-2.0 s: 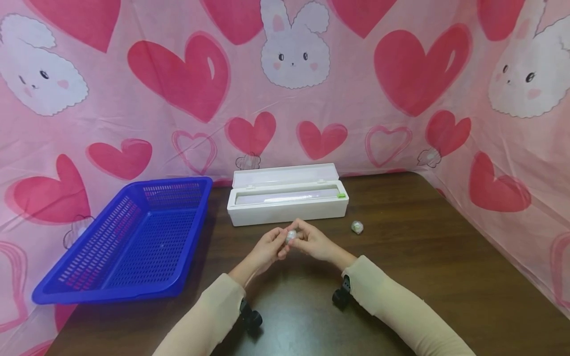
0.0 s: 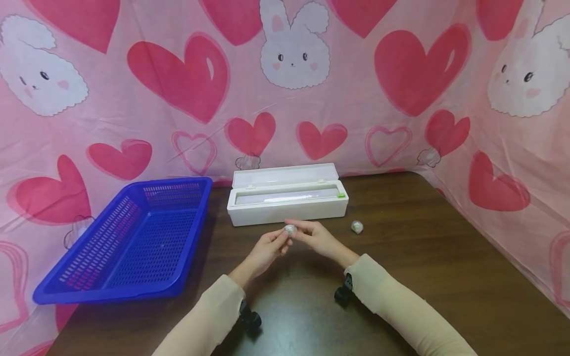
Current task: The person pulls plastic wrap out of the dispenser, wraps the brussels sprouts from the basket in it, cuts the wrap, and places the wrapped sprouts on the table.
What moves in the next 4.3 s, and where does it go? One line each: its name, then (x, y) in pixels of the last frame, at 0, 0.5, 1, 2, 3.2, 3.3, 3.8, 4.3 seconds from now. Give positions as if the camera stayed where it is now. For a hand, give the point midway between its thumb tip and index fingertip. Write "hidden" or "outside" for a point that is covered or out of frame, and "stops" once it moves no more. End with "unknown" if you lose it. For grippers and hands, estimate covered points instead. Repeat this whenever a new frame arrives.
plastic-wrapped brussels sprout: (290, 230) (291, 227) (292, 229) (296, 225) (330, 219) (331, 220) (338, 228) (339, 230)
left hand: (292, 235) (293, 236) (291, 236) (292, 232) (269, 209) (266, 207) (258, 204) (258, 205)
right hand: (288, 229) (291, 228) (288, 230) (293, 228) (327, 221) (329, 224) (336, 232) (336, 233)

